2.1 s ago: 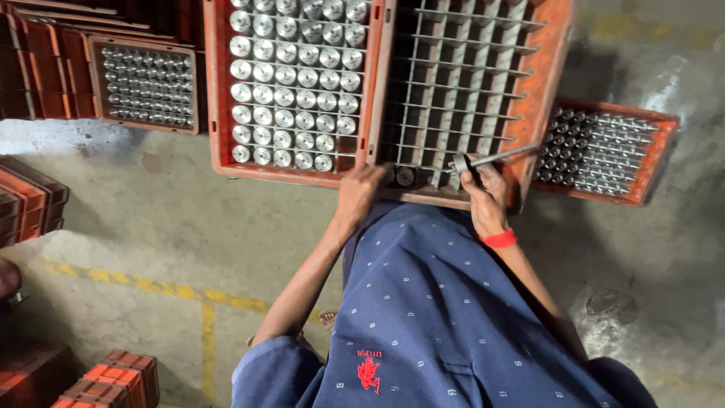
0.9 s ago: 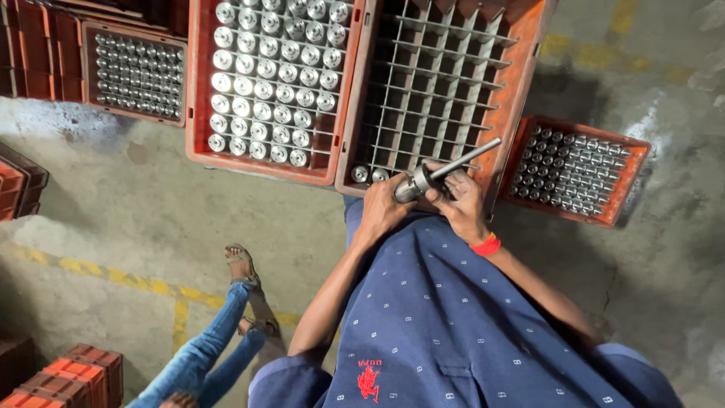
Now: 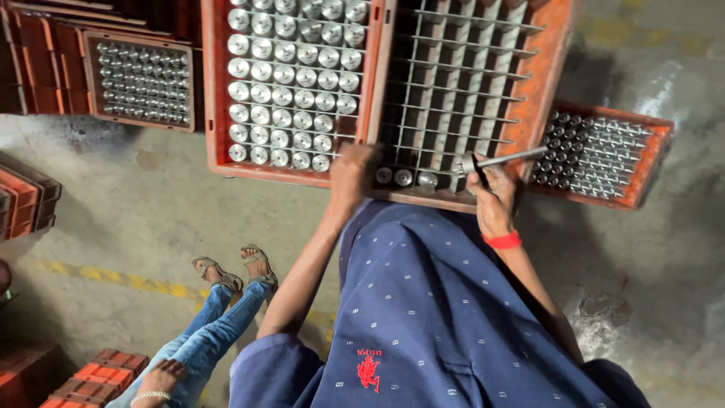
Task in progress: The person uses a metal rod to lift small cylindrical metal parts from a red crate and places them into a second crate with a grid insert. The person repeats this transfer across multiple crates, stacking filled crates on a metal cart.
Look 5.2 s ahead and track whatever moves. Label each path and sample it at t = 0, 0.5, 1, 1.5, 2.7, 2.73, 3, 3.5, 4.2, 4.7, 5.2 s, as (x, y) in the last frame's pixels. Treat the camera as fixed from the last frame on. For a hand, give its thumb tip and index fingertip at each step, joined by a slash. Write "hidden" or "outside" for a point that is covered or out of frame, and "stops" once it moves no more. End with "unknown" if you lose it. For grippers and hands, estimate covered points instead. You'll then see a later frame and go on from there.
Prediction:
metal rod tool with round head: (498, 160) (488, 156) (469, 107) (462, 113) (504, 112) (504, 113) (502, 110) (507, 126) (504, 156) (474, 147) (494, 157)
small metal cylinder: (347, 104) (346, 103) (393, 147) (419, 163) (443, 181) stops
small metal cylinder: (349, 82) (349, 82) (349, 82) (349, 82) (349, 82) (349, 82) (349, 82) (349, 82) (349, 82) (407, 167) (449, 186)
left hand: (367, 162)/(374, 149) (359, 114)/(343, 91) (407, 146)/(403, 129) (435, 164)/(429, 140) (384, 116)/(376, 110) (384, 116)/(377, 110) (384, 118)/(375, 111) (379, 120)/(368, 112) (355, 82)/(338, 59) (420, 169)/(409, 158) (460, 202)/(453, 178)
right hand: (468, 178)/(475, 154) (460, 178)/(465, 153) (447, 138)/(446, 113) (447, 143)/(442, 117) (480, 119)/(480, 107) (479, 119)/(478, 108) (477, 121)/(478, 113) (479, 144)/(480, 127) (475, 168)/(478, 150) (443, 174)/(447, 147) (475, 184)/(472, 159)

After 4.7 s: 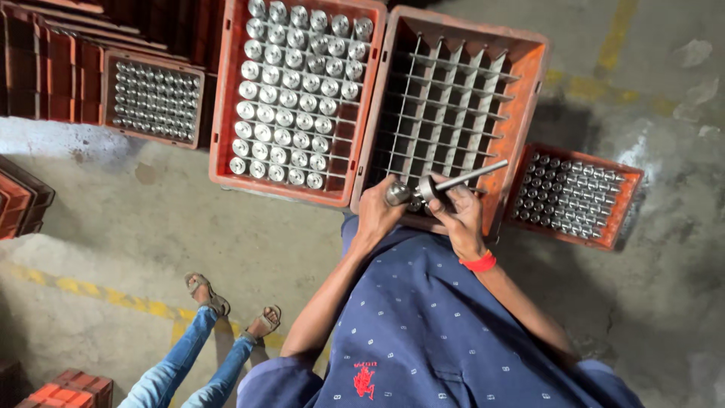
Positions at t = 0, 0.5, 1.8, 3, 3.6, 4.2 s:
metal rod tool with round head: (459, 180) (477, 191) (480, 194) (514, 192) (519, 209) (467, 197)
small metal cylinder: (397, 195) (434, 216) hidden hidden (451, 216) (451, 216)
small metal cylinder: (350, 91) (350, 91) (356, 86) (446, 214) (469, 221) (469, 221)
small metal cylinder: (321, 144) (321, 144) (321, 144) (321, 144) (318, 167) (296, 174)
left hand: (408, 198)/(399, 188) (445, 231)/(439, 209) (362, 93)/(356, 71) (444, 231)/(442, 201) (343, 188)/(334, 168) (323, 172)/(315, 163)
right hand: (429, 203)/(434, 178) (459, 215)/(458, 192) (455, 212)/(460, 191) (481, 206)/(485, 190) (487, 218)/(493, 202) (440, 214)/(445, 194)

